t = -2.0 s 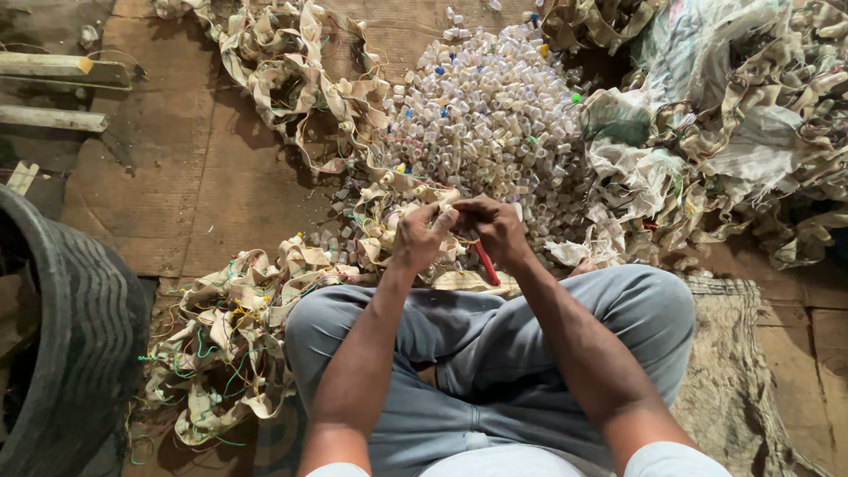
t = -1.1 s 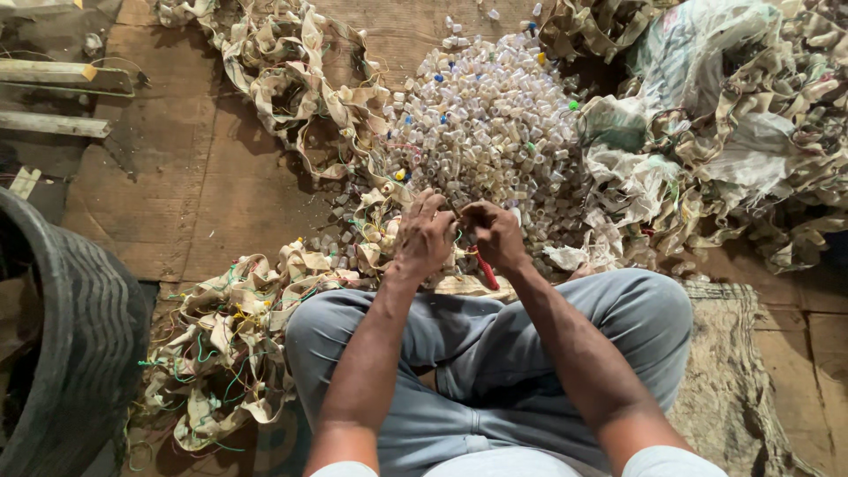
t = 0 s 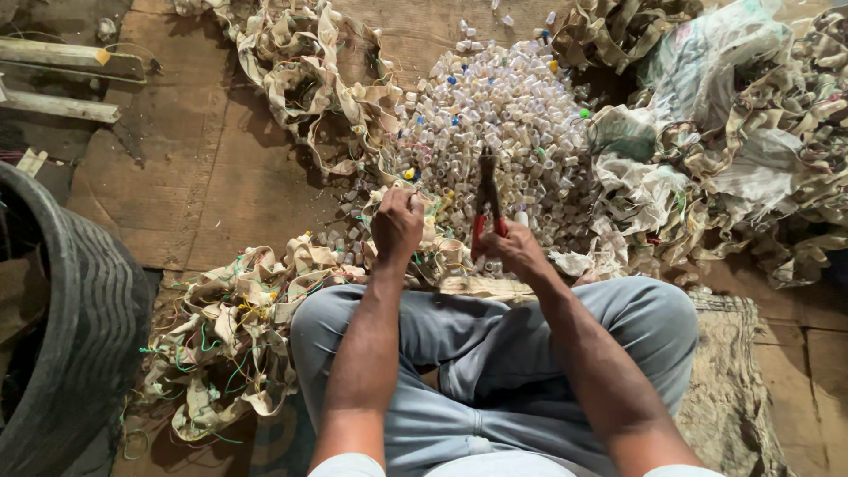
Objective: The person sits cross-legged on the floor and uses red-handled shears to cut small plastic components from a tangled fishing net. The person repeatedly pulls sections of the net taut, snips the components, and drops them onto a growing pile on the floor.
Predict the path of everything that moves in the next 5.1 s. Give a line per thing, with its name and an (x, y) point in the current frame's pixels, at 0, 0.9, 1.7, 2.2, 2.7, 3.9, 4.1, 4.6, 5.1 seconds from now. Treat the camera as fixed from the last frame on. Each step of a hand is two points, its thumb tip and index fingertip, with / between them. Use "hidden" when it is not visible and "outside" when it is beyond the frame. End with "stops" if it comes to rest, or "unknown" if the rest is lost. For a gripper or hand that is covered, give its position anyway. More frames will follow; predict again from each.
red-handled shears: (488, 203) (464, 239) (473, 220) (482, 242) (498, 269) hidden hidden (490, 264) (483, 254)
tangled beige fishing net strip: (392, 207) (392, 205) (404, 209) (408, 206) (443, 197) (420, 195) (415, 197) stops
left hand: (414, 198)/(412, 195) (423, 203)/(417, 194) (406, 190)/(404, 185) (398, 195)/(392, 195) (481, 274)/(490, 267) (453, 221)/(449, 210) (455, 217)/(452, 204) (465, 236)/(465, 215) (460, 232)/(466, 214)
right hand: (484, 234)/(483, 245) (464, 260)/(475, 259) (470, 240)/(477, 250) (483, 258)/(488, 264) (485, 214)/(476, 207) (476, 241)/(476, 235) (473, 233)/(472, 215) (470, 217)/(466, 224) (479, 209)/(479, 225)

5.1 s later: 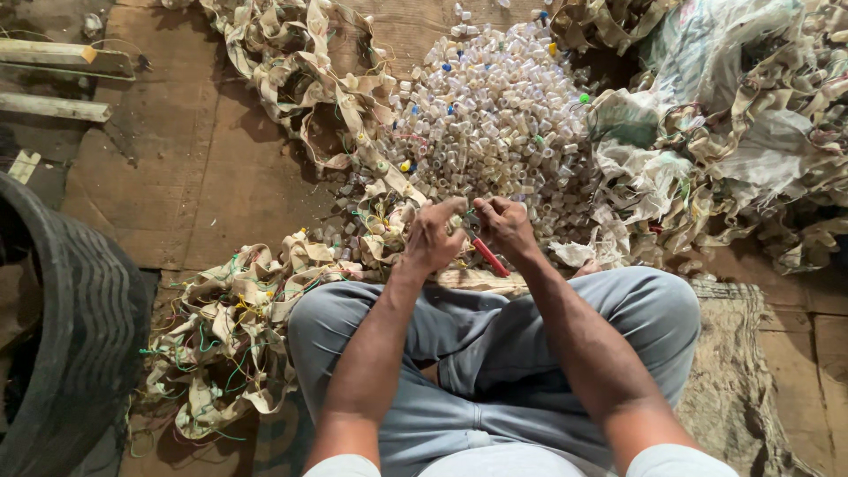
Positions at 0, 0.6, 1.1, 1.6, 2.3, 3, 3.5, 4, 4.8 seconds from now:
red-handled shears: (482, 248) (475, 226) (478, 203) (447, 227) (447, 223) (470, 213) (480, 197) (474, 187) (479, 186)
tangled beige fishing net strip: (408, 196) (396, 197) (386, 192) (385, 190) (388, 187) (398, 196) (414, 206) (424, 190) (417, 199)
left hand: (458, 226)/(464, 208) (432, 202)/(433, 199) (410, 192)/(409, 191) (409, 190)/(407, 188) (409, 197)/(411, 197) (395, 204)/(408, 190) (473, 247)/(471, 247) (445, 212)/(427, 187) (458, 232)/(453, 221)
right hand: (477, 202)/(477, 219) (482, 244)/(488, 239) (487, 246)/(483, 231) (465, 267)/(462, 254) (449, 247)/(462, 255) (472, 229)/(471, 234) (467, 216)/(470, 210) (455, 230)/(466, 221) (463, 219)/(473, 205)

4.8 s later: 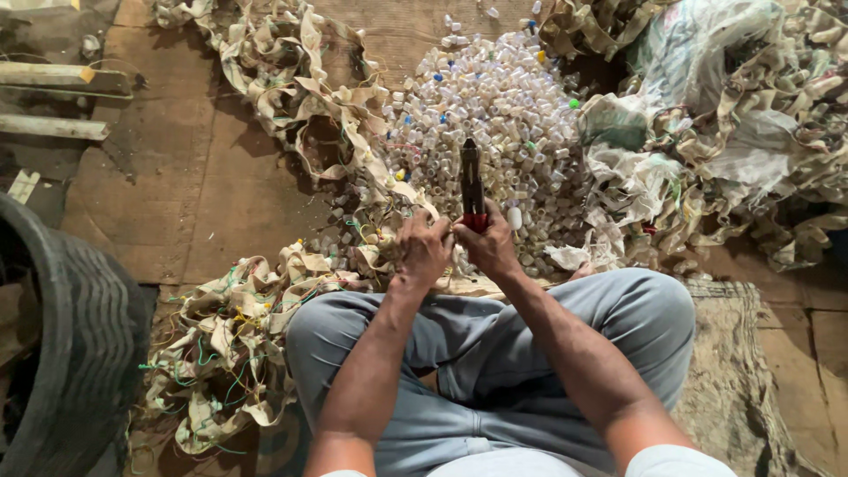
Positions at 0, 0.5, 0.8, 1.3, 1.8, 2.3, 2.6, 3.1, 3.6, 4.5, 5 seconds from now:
red-handled shears: (472, 191) (491, 189) (487, 193) (453, 220) (441, 233) (442, 237) (444, 234) (464, 231) (472, 187) (476, 190) (479, 191)
tangled beige fishing net strip: (411, 205) (406, 212) (399, 212) (381, 198) (380, 198) (382, 198) (384, 197) (391, 203) (409, 211) (390, 211) (390, 208)
left hand: (452, 237)/(447, 226) (453, 227)/(455, 220) (454, 224)/(454, 222) (412, 203)/(408, 199) (409, 207)/(408, 200) (399, 216)/(409, 211) (406, 214)/(412, 208) (406, 215)/(410, 223) (434, 235)/(435, 238) (439, 238)/(431, 224) (443, 217)/(443, 220)
right hand: (456, 224)/(467, 210) (471, 214)/(481, 201) (469, 214)/(476, 204) (461, 240)/(457, 234) (459, 264)/(451, 253) (455, 267)/(442, 243) (453, 259)/(453, 263) (455, 239)/(461, 253) (460, 211)/(464, 208) (461, 215)/(466, 202) (463, 208)/(467, 208)

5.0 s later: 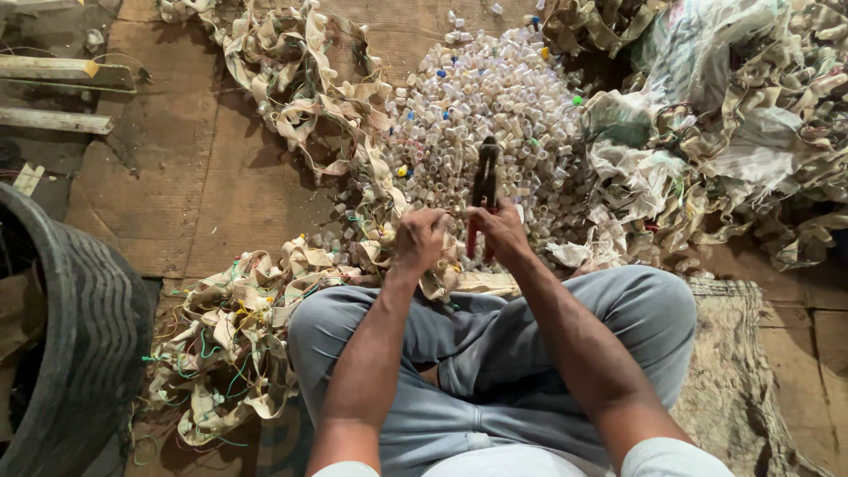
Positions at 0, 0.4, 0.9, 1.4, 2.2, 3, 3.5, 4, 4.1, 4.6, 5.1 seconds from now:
red-handled shears: (484, 189) (458, 229) (448, 233) (447, 229) (479, 211) (471, 200) (485, 198) (489, 200) (487, 201) (475, 220) (460, 214)
tangled beige fishing net strip: (395, 207) (384, 198) (383, 200) (385, 199) (380, 199) (416, 202) (418, 200) (412, 205) (412, 204) (399, 195) (386, 196)
left hand: (447, 216)/(447, 219) (418, 202)/(416, 198) (422, 208)/(419, 202) (421, 206)/(420, 202) (393, 206)/(389, 216) (448, 243)/(445, 242) (455, 230)/(447, 210) (451, 230)/(449, 216) (448, 226)/(447, 222) (417, 204)/(414, 205) (398, 198)/(394, 196)
right hand: (468, 207)/(471, 206) (464, 241)/(462, 247) (465, 259)/(447, 243) (447, 249)/(448, 251) (471, 217)/(471, 223) (463, 226)/(467, 212) (464, 215)/(467, 208) (469, 210)/(476, 202) (468, 212)/(473, 207) (469, 227)/(470, 230) (480, 247)/(462, 235)

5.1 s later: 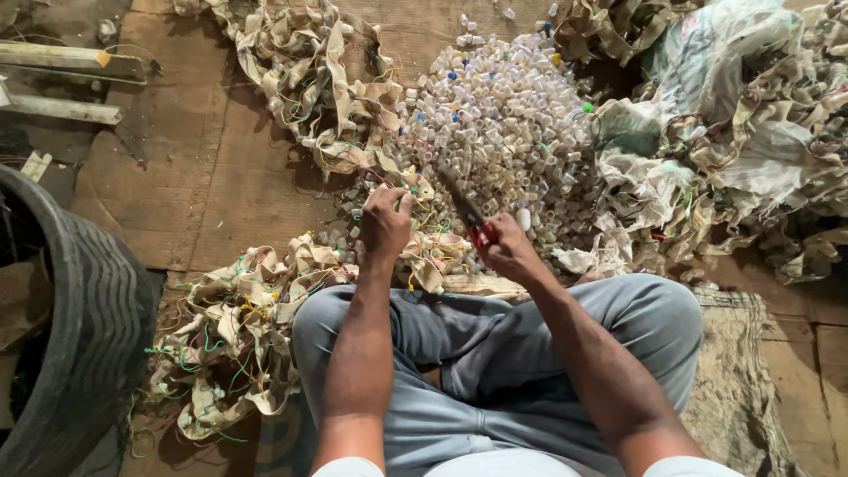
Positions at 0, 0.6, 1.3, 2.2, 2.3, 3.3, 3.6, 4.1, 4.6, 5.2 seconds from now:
red-handled shears: (469, 215) (450, 230) (474, 214) (469, 186) (482, 185) (514, 181) (500, 187) (461, 234) stops
tangled beige fishing net strip: (396, 193) (394, 195) (402, 195) (416, 210) (424, 212) (409, 206) (410, 207) (397, 196) stops
left hand: (408, 196)/(404, 194) (412, 202)/(411, 199) (405, 199)/(404, 202) (447, 225)/(439, 243) (441, 220)/(435, 240) (460, 226)/(459, 221) (456, 222)/(455, 222) (415, 196)/(412, 202) (421, 199)/(418, 202) (423, 207)/(421, 207)
right hand: (488, 247)/(470, 235) (487, 268)/(464, 242) (469, 235)/(479, 255) (457, 223)/(463, 212) (469, 215)/(475, 201) (489, 205)/(503, 193) (482, 209)/(488, 203) (472, 254)/(466, 244) (467, 257)/(460, 241) (460, 258)/(456, 249)

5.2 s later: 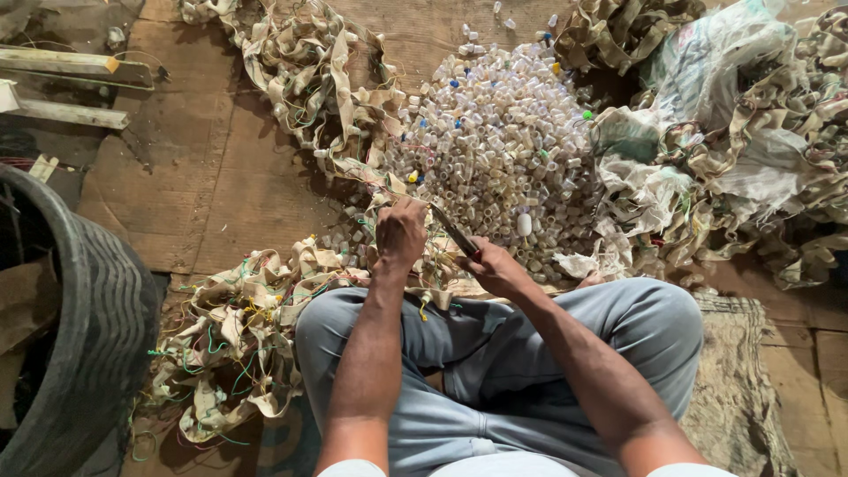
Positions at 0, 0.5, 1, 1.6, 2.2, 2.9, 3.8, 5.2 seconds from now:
red-handled shears: (457, 236) (477, 236) (474, 213) (451, 183) (513, 184) (500, 194) (477, 211) (452, 231)
tangled beige fishing net strip: (395, 197) (398, 196) (397, 197) (399, 198) (398, 206) (408, 214) (396, 201) (395, 198)
left hand: (424, 210)/(423, 210) (407, 207)/(412, 204) (413, 202)/(414, 205) (409, 196)/(421, 199) (440, 236)/(435, 222) (462, 226)/(462, 224) (427, 202)/(424, 199) (421, 208)/(424, 202)
right hand: (461, 260)/(457, 251) (468, 241)/(474, 259) (468, 228)/(466, 230) (440, 208)/(446, 188) (487, 208)/(500, 192) (477, 213)/(489, 202) (481, 234)/(475, 230) (454, 256)/(453, 259)

